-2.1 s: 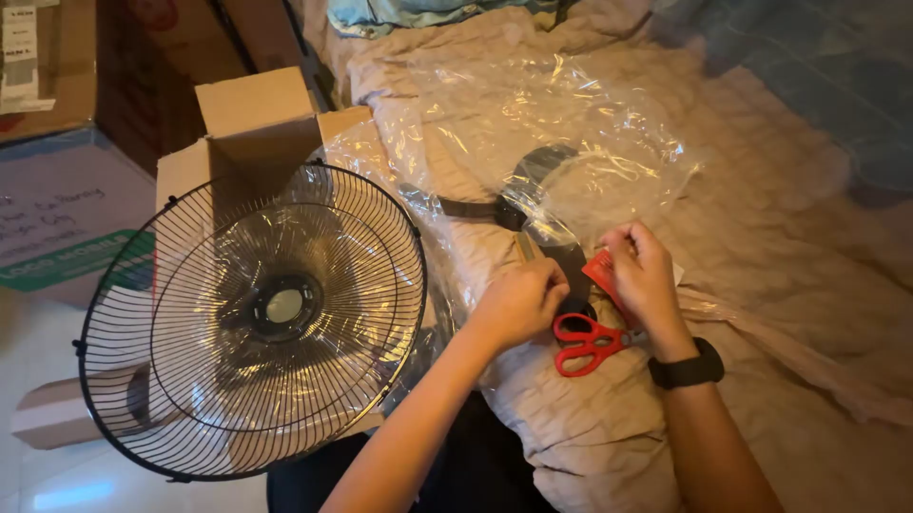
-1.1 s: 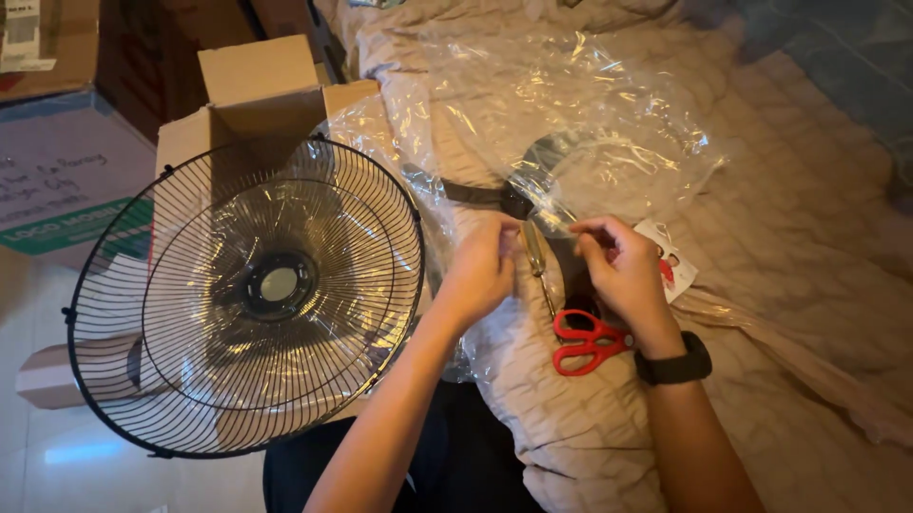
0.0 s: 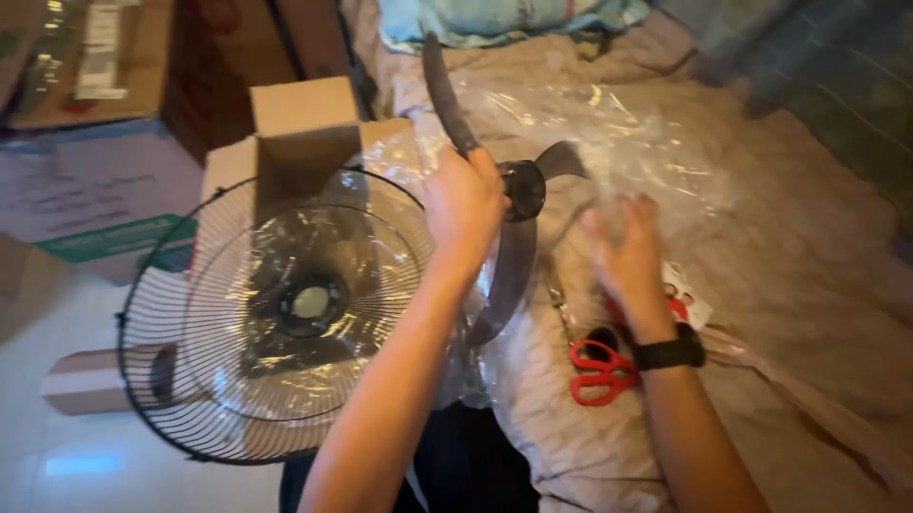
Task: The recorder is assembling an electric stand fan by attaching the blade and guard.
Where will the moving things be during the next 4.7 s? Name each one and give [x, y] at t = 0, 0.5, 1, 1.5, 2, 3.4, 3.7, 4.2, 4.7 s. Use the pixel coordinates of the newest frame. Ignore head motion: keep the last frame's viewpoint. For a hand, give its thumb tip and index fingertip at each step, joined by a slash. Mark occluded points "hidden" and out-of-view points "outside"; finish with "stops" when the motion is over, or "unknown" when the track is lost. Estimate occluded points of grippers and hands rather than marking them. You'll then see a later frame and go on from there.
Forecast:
black three-blade fan propeller: [519, 190] [339, 234] outside outside hidden hidden hidden hidden hidden
clear plastic bag: [606, 164] [593, 202] [593, 202] hidden hidden hidden hidden hidden hidden
left hand: [474, 148]/[470, 168] [267, 204]/[283, 231] [38, 493]/[36, 467] outside unknown
right hand: [590, 224]/[623, 198] [395, 233]/[384, 234] [151, 426]/[164, 428] outside unknown

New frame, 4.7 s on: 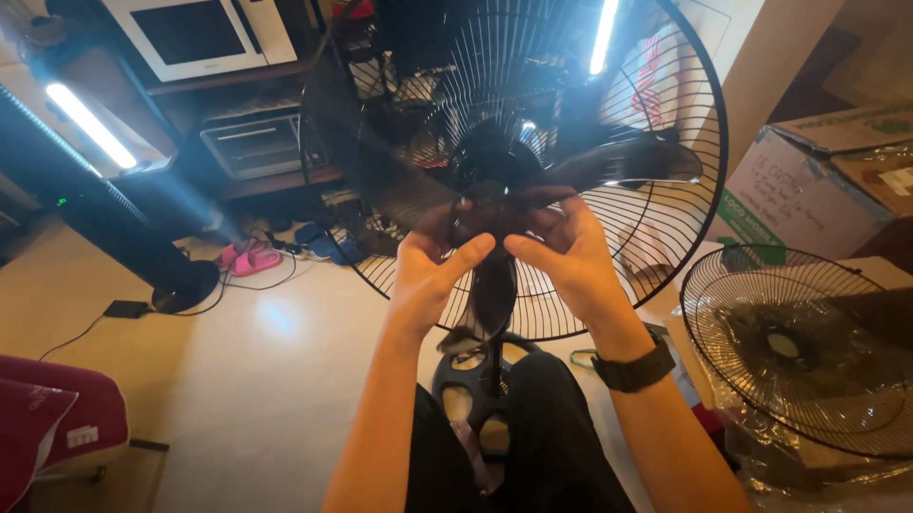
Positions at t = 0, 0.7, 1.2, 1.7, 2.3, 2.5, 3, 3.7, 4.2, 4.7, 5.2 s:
black three-blade fan propeller: [492, 211] [495, 208] [492, 208] [493, 215] [489, 239] [484, 252] [473, 316] [446, 241] [426, 229] [473, 231] [481, 231]
left hand: [484, 239]/[474, 208] [489, 231]/[467, 196] [477, 235]/[469, 204] [477, 240]/[462, 210] [462, 257]/[450, 216] [463, 279]/[451, 241] [470, 330]/[451, 290] [441, 257]/[423, 217] [412, 240]/[400, 214] [466, 245]/[449, 211] [468, 261]/[456, 213]
right hand: [514, 243]/[525, 195] [515, 239]/[529, 192] [516, 239]/[527, 202] [518, 237]/[525, 195] [529, 269]/[533, 221] [533, 270]/[529, 221] [519, 315]/[502, 300] [484, 228]/[485, 213] [480, 222]/[483, 213] [522, 262]/[526, 220] [506, 254]/[527, 211]

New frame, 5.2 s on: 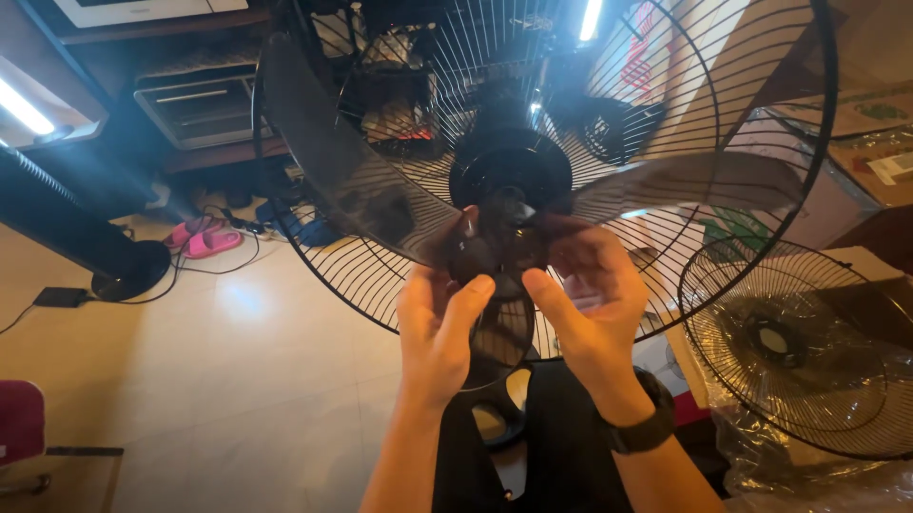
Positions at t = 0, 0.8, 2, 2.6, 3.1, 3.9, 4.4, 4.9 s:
black three-blade fan propeller: [498, 245] [506, 226] [504, 216] [506, 216] [505, 209] [508, 199] [502, 212] [496, 211]
left hand: [481, 281]/[464, 219] [495, 264]/[466, 210] [498, 246]/[472, 199] [495, 234]/[478, 189] [495, 229]/[478, 189] [493, 216]/[480, 178] [480, 208]/[478, 174] [462, 202]/[475, 175]
right hand: [531, 276]/[557, 223] [534, 247]/[554, 196] [531, 230]/[545, 189] [523, 240]/[541, 187] [525, 231]/[545, 185] [521, 222]/[544, 175] [554, 244]/[566, 193] [545, 280]/[540, 258]

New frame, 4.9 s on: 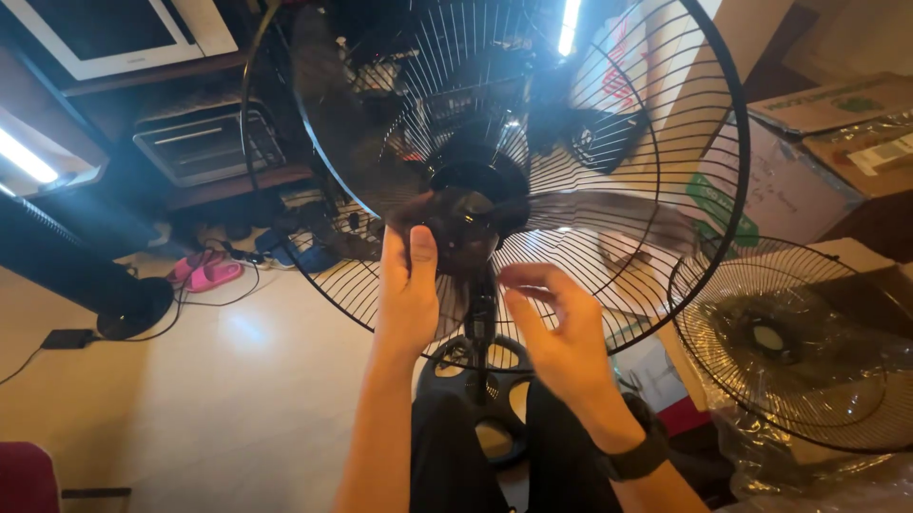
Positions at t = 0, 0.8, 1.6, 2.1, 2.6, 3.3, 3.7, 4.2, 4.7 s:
black three-blade fan propeller: [456, 232] [440, 243] [410, 215] [404, 217] [404, 236] [400, 221] [399, 218] [406, 206] [381, 187]
black stand fan with rear guard: [481, 178] [481, 178] [479, 183] [480, 197] [483, 208] [490, 200] [484, 201] [486, 190] [460, 200]
left hand: [421, 227]/[435, 199] [400, 231]/[418, 230] [364, 205]/[380, 181] [433, 201]/[400, 194] [414, 256]/[354, 190] [410, 244]/[353, 168] [415, 245]/[376, 182] [413, 241]/[386, 168] [373, 190]/[378, 211]
right hand: [510, 296]/[505, 275] [459, 281]/[499, 199] [762, 228]/[667, 255] [532, 126]/[525, 137] [539, 150]/[518, 134] [536, 154]/[518, 135] [530, 162]/[527, 137] [534, 151]/[528, 131] [520, 171]/[524, 147]

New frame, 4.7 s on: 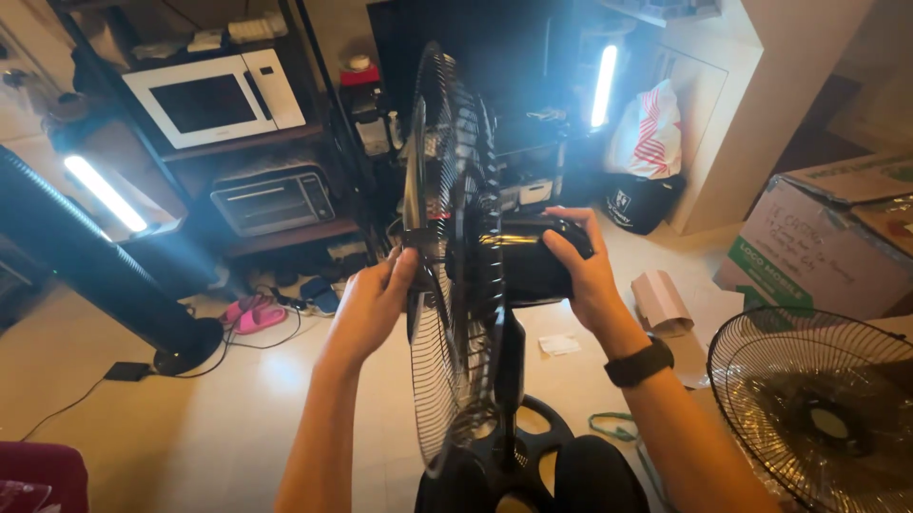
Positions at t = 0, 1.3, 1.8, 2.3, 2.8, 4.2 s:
black three-blade fan propeller: [419, 249] [452, 285] [466, 285] [461, 278] [461, 269] [461, 281]
black stand fan with rear guard: [492, 261] [510, 258] [519, 254] stops
left hand: [412, 253]/[415, 270] [467, 301]/[416, 254] [481, 305]/[429, 276] [475, 295]/[428, 279] [480, 283]/[435, 289] [460, 308]/[443, 245]
right hand: [549, 238]/[553, 216] [569, 232]/[568, 217] [559, 228]/[564, 208] [563, 227]/[564, 208] [562, 223]/[563, 202] [562, 246]/[559, 216]

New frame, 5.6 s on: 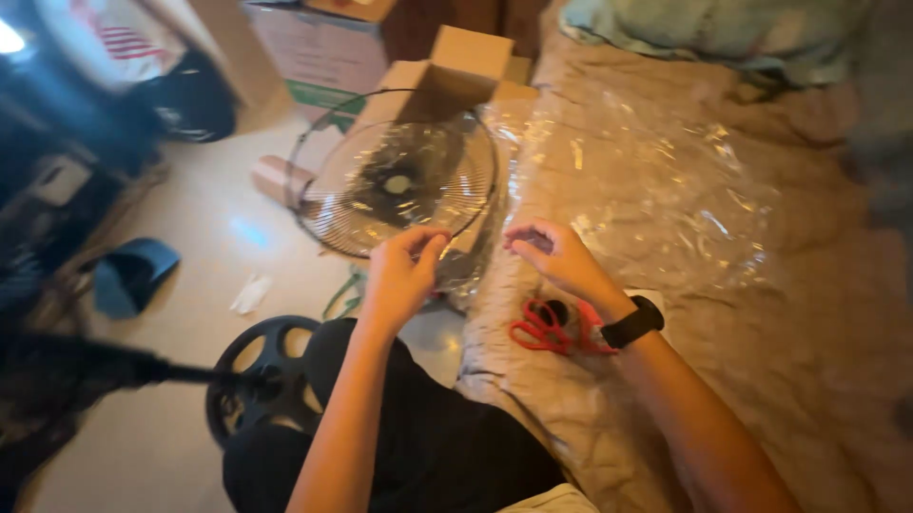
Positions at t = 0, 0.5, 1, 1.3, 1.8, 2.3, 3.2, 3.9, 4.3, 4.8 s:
small black blade lock knob: [553, 312] [553, 312] [564, 304] [559, 278] [398, 237] outside outside outside stops
left hand: [439, 239]/[444, 234] [538, 277]/[537, 275] [559, 303]/[553, 298] [550, 276]/[547, 272] [377, 238]/[402, 237] outside outside outside outside outside
right hand: [516, 247]/[508, 236] [578, 316]/[582, 299] [574, 298]/[581, 290] [568, 268]/[567, 265] [395, 225]/[385, 215] outside outside outside outside outside

